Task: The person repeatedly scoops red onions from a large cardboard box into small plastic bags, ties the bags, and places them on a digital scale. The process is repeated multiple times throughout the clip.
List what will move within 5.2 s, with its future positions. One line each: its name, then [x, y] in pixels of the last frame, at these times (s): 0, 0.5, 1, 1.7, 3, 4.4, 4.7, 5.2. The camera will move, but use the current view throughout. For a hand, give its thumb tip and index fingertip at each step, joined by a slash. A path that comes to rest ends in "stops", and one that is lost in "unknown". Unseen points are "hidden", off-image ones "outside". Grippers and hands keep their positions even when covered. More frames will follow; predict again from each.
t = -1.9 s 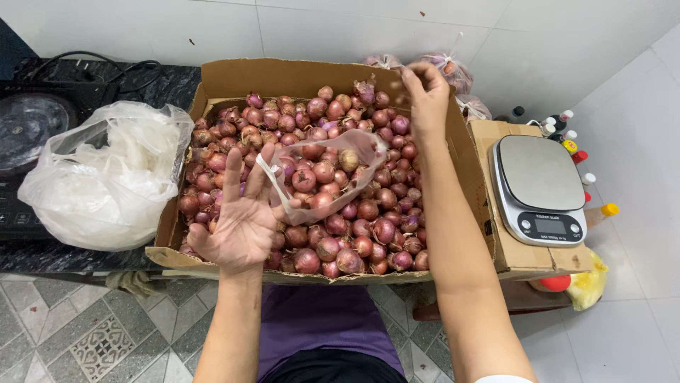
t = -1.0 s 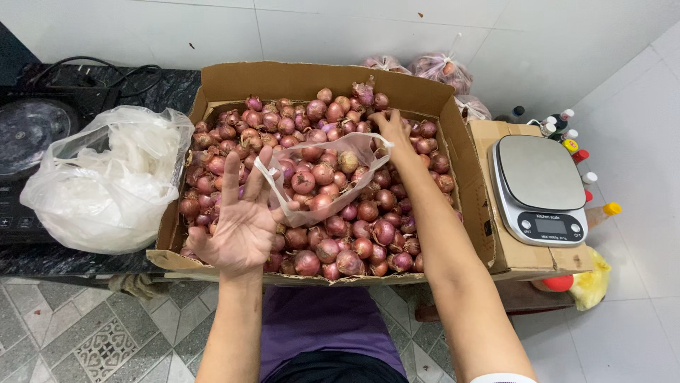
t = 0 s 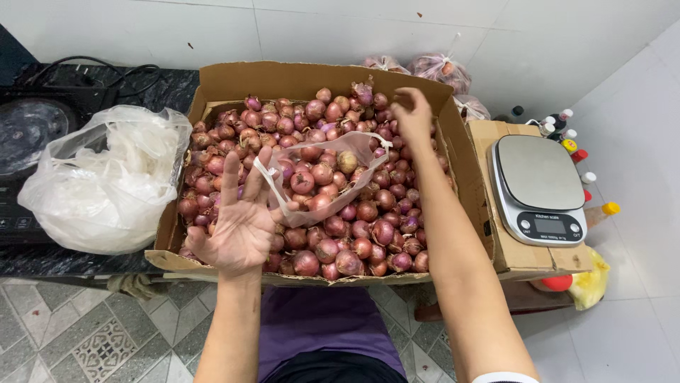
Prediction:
dark red onion: [380, 101] [382, 102] [375, 105] [355, 113] hidden hidden hidden hidden
small purple onion: hidden hidden hidden hidden hidden [390, 219] [418, 200] [448, 215]
right hand: [393, 106]/[400, 92] [376, 123]/[380, 93] [376, 125]/[380, 104] [356, 133]/[341, 120] [345, 157]/[340, 142] [391, 236]/[381, 201] [424, 195]/[411, 183] [370, 258]/[353, 235]

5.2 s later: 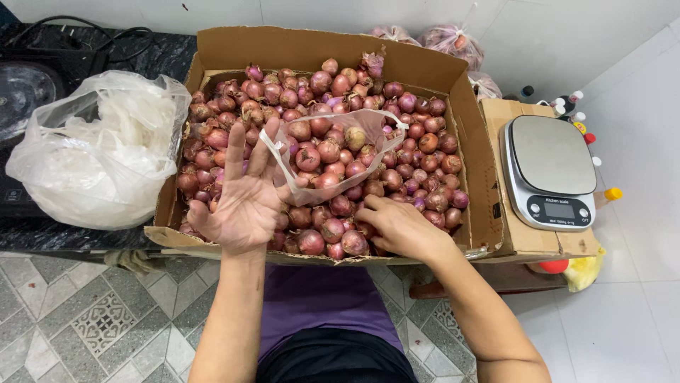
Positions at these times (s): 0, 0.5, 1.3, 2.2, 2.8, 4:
round red onion: hidden [392, 167] [344, 134] [314, 132] stops
right hand: [375, 242]/[359, 218] [400, 181]/[388, 151] [339, 153]/[336, 135] [337, 147]/[333, 125] [347, 253]/[350, 223] [336, 238]/[329, 212]

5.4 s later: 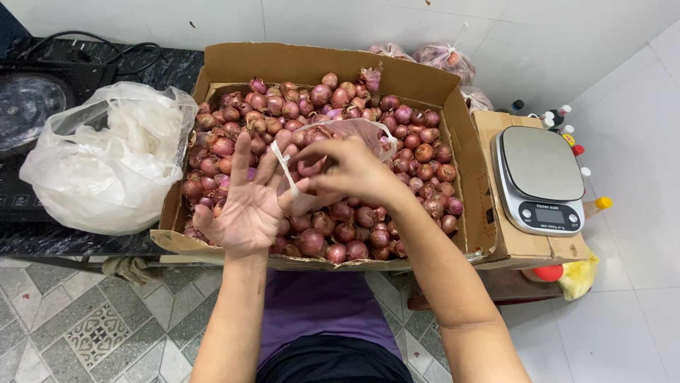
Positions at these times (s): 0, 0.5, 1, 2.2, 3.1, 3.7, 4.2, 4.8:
glossy purple-red onion: [365, 217] [365, 217] [365, 217] [365, 217] [362, 209] [348, 215] [347, 154] [335, 169]
right hand: [309, 182]/[296, 157] [308, 169]/[306, 135] [318, 161]/[323, 131] [367, 227]/[369, 203] [348, 216]/[354, 196] [348, 225]/[346, 208] [340, 168]/[336, 134] [334, 174]/[336, 144]

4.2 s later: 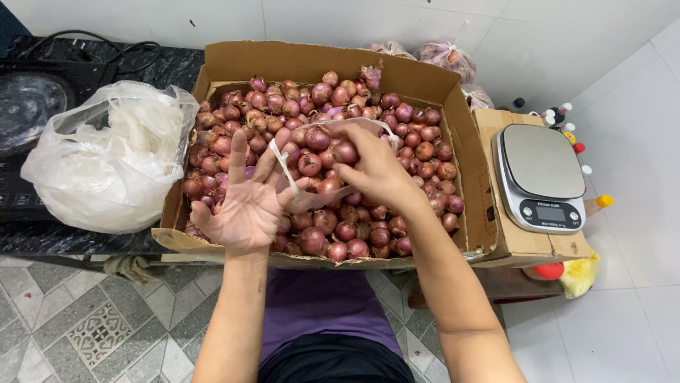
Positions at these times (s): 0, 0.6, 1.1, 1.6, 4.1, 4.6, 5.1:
small clear plastic bag of onions: [328, 165] [327, 166] [327, 166] [326, 167] [560, 148] [548, 152] [548, 152]
glossy purple-red onion: [345, 153] [335, 169] hidden hidden hidden hidden hidden
left hand: [192, 209]/[241, 130] [189, 207]/[240, 129] [186, 208]/[236, 127] [184, 210]/[235, 128] [655, 73]/[665, 81] [640, 100]/[641, 90] [473, 177]/[487, 132]
right hand: [339, 168]/[335, 133] [333, 173]/[335, 144] [320, 158]/[312, 141] [309, 150]/[314, 125] unknown

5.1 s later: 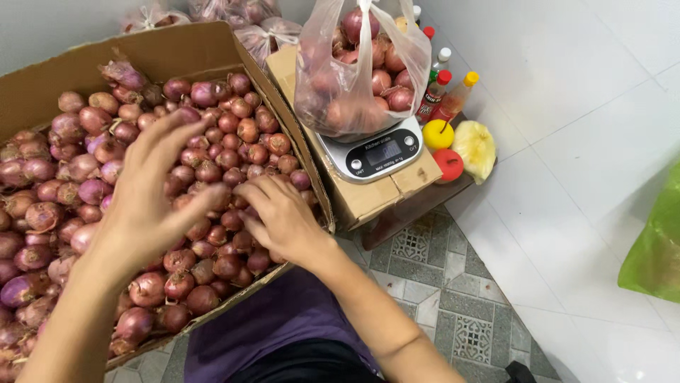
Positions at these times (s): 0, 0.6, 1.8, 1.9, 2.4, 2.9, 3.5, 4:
small reddish brown onion: hidden hidden hidden hidden hidden outside [28, 187] [380, 88]
left hand: [214, 193]/[197, 128] [165, 261]/[162, 209] outside outside outside outside [22, 213]/outside [253, 191]/[243, 120]
right hand: [246, 219]/[239, 190] [239, 239]/[236, 208] outside [2, 213]/outside [23, 266]/[14, 260] [6, 263]/outside [47, 203]/[6, 166] [382, 89]/[398, 71]

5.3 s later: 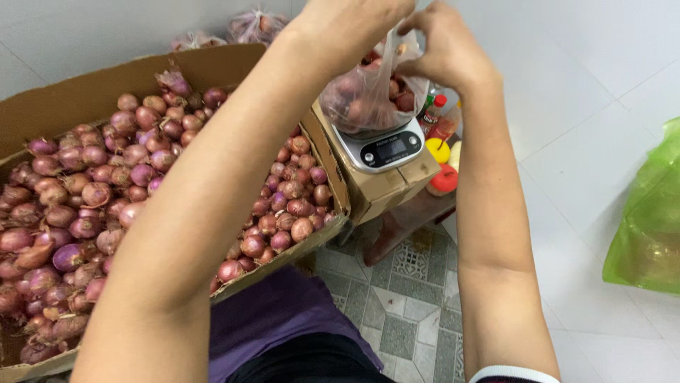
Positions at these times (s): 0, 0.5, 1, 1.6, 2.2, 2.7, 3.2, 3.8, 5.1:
small clear plastic bag of onions: [372, 87] [369, 88] [315, 108] [226, 143] [171, 203] [183, 210] [180, 209] [195, 199] [181, 200]
right hand: [401, 74]/[404, 35] [398, 91]/[391, 60] unknown

